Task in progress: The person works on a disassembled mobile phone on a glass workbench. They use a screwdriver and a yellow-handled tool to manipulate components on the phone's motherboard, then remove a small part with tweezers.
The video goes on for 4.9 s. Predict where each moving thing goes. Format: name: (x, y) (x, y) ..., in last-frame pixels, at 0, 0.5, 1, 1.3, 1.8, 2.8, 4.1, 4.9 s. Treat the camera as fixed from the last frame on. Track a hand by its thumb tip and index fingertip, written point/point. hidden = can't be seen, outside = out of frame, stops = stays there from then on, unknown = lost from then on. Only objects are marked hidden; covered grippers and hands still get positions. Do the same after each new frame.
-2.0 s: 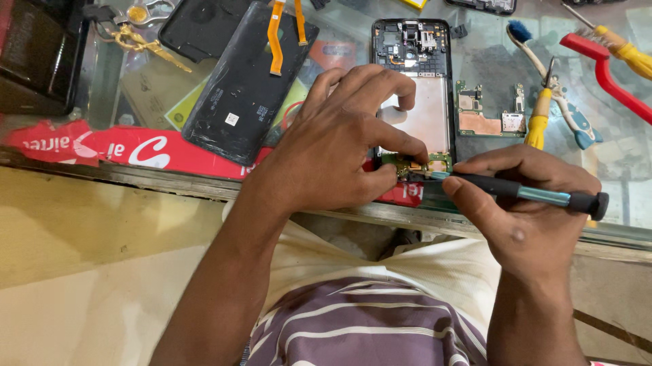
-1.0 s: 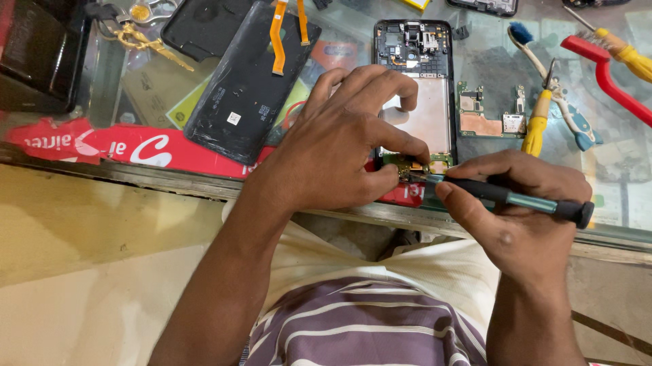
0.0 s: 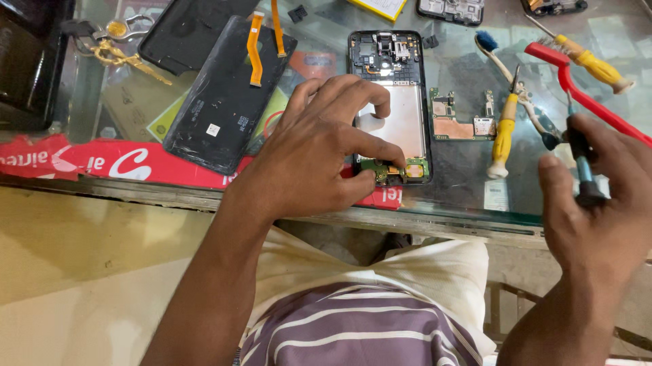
black and teal precision screwdriver: (581, 155) (521, 138) (521, 138) (521, 138) (521, 138) (521, 138) hidden hidden
yellow screwdriver with white cap: (505, 128) (505, 128) (568, 124) (466, 151) (456, 139) (396, 164) (420, 133) (424, 129)
right hand: (549, 163)/(579, 127) (517, 175)/(516, 137) (536, 138)/(576, 112) (486, 155)/(537, 124) (479, 141)/(526, 108) (388, 180)/(418, 127) (383, 164)/(465, 88) (392, 165)/(469, 80)

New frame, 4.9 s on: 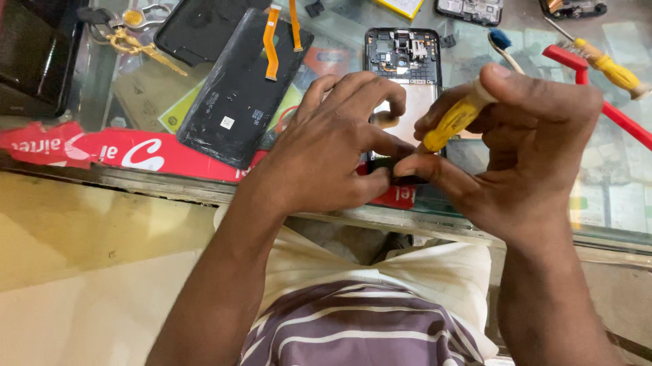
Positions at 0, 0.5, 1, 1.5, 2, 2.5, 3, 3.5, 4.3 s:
yellow screwdriver with white cap: (446, 128) (469, 126) (466, 129) (462, 140) (437, 157) (441, 146) (442, 157) (474, 122) (440, 148)
left hand: (381, 180)/(405, 158) (377, 178)/(417, 160) (379, 179)/(417, 163) (381, 180)/(402, 162) (390, 183)/(406, 165) (381, 181)/(392, 162) (385, 182)/(408, 164) (380, 178)/(402, 162) (382, 179)/(400, 161)
right hand: (409, 164)/(498, 79) (441, 144)/(523, 92) (440, 145)/(520, 92) (432, 159)/(518, 101) (419, 178)/(466, 109) (437, 169)/(490, 109) (421, 186)/(493, 118) (442, 149)/(526, 87) (422, 165)/(486, 96)

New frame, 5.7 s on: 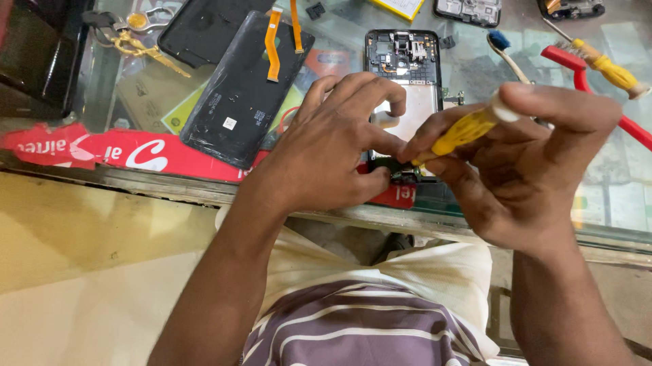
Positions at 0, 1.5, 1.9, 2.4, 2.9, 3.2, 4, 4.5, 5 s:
yellow screwdriver with white cap: (455, 136) (446, 144) (425, 162) (434, 156) (438, 155) (432, 154) (591, 150) (585, 162) (602, 214)
left hand: (381, 179)/(398, 164) (380, 178)/(403, 162) (385, 181)/(406, 164) (382, 181)/(393, 168) (382, 181)/(397, 166) (384, 180)/(396, 162) (379, 173)/(411, 166) (378, 169)/(417, 159) (378, 141)/(381, 129)
right hand: (443, 152)/(504, 94) (429, 163)/(479, 93) (421, 165)/(430, 121) (425, 176)/(465, 108) (428, 171)/(479, 106) (418, 180)/(467, 102) (552, 141)/(568, 142) (545, 156)/(570, 158) (529, 219)/(535, 208)

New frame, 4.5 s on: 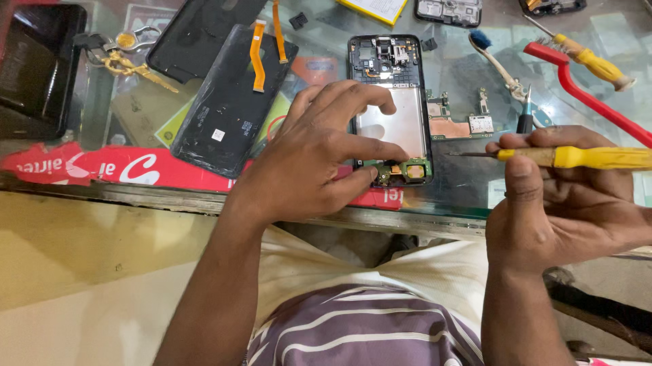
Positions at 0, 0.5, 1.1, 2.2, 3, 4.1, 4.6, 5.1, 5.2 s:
yellow screwdriver with white cap: (565, 158) (585, 212) (483, 165) (473, 165) (481, 167) (531, 186) (598, 123) (538, 92) (538, 92)
left hand: (363, 173)/(400, 161) (359, 146)/(360, 134) (385, 204)/(381, 171) (379, 193)/(376, 170) (409, 185)/(401, 184) unknown
right hand: (525, 153)/(551, 154) (511, 216)/(517, 206) (425, 187)/(426, 162) (421, 185)/(425, 160) (431, 195)/(435, 179) (459, 194)/(462, 179) (586, 133)/(584, 101) (508, 153)/(546, 129) (517, 152)/(543, 128)

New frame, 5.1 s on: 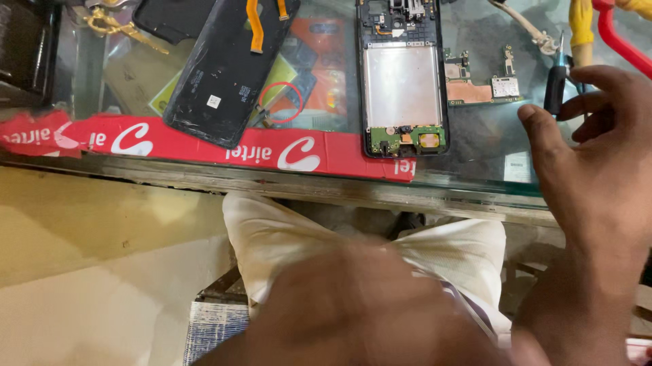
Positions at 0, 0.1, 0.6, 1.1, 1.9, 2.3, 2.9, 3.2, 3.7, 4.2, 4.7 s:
black and teal precision screwdriver: (554, 97) (550, 96) (487, 171) (478, 169) (478, 169) (475, 168) (477, 169) (476, 170) (475, 167) (487, 167) (488, 171)
right hand: (532, 119)/(578, 92) (543, 117)/(576, 89) (498, 172)/(509, 153) (476, 170)/(485, 147) (475, 167)/(486, 149) (475, 168)/(484, 148) (471, 169)/(482, 149) (472, 174)/(483, 155) (469, 165)/(481, 154) (478, 163)/(494, 150) (485, 171)/(497, 157)

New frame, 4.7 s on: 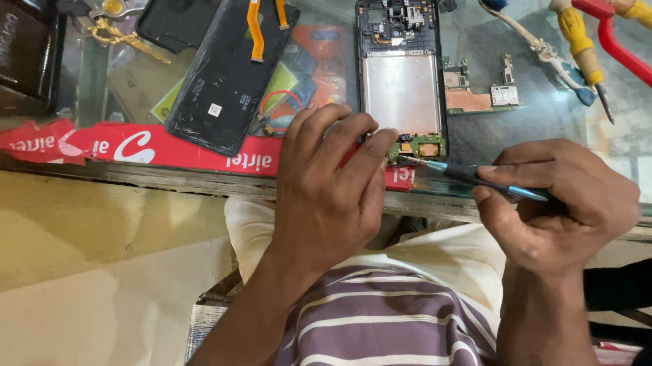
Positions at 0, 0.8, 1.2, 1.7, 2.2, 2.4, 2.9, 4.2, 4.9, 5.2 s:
black and teal precision screwdriver: (487, 181) (501, 176) (544, 135) (550, 120) (559, 102) (569, 100) (564, 103) (575, 99) stops
small green charging circuit board: (407, 142) (407, 142) (421, 120) (411, 119) (455, 108) (496, 117) (519, 119) stops
left hand: (380, 163)/(388, 132) (378, 156)/(387, 134) (383, 116)/(389, 97) (368, 106)/(390, 93) (416, 108)/(429, 82) (449, 134)/(475, 100) (433, 112)/(448, 94) (352, 90)/(381, 66) (366, 98)/(370, 94) (366, 97)/(366, 85)
right hand: (484, 180)/(496, 166) (497, 172)/(511, 162) (544, 148)/(547, 127) (554, 139)/(552, 105) (540, 138)/(539, 120) (517, 142)/(551, 121) (553, 134)/(558, 129) (567, 138)/(576, 133) stops

